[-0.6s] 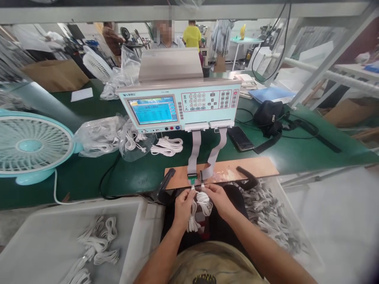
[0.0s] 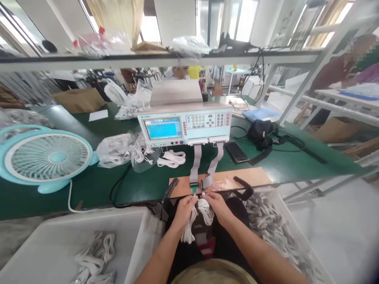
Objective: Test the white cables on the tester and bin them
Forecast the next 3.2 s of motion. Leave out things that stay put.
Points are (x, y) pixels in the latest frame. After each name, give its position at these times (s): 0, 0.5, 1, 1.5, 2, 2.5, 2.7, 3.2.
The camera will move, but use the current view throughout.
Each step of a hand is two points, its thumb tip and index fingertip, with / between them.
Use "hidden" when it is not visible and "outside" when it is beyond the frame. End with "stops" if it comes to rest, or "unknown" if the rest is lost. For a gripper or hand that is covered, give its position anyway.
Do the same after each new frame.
coiled white cable: (189, 226) (196, 230) (213, 235) (220, 238) (215, 221) (210, 231) (211, 228) (206, 209)
left hand: (199, 196)/(198, 204) (200, 198)/(201, 205) (217, 202)/(215, 214) (220, 206)/(220, 209) (216, 242)/(223, 245) (211, 214)/(209, 217) (210, 211)/(208, 214) (202, 202)/(202, 204)
right hand: (202, 196)/(202, 200) (203, 201)/(207, 208) (287, 225)/(292, 233) (219, 233)/(218, 242) (213, 224)/(216, 233) (216, 231)/(210, 228) (214, 220)/(212, 224) (206, 198)/(206, 204)

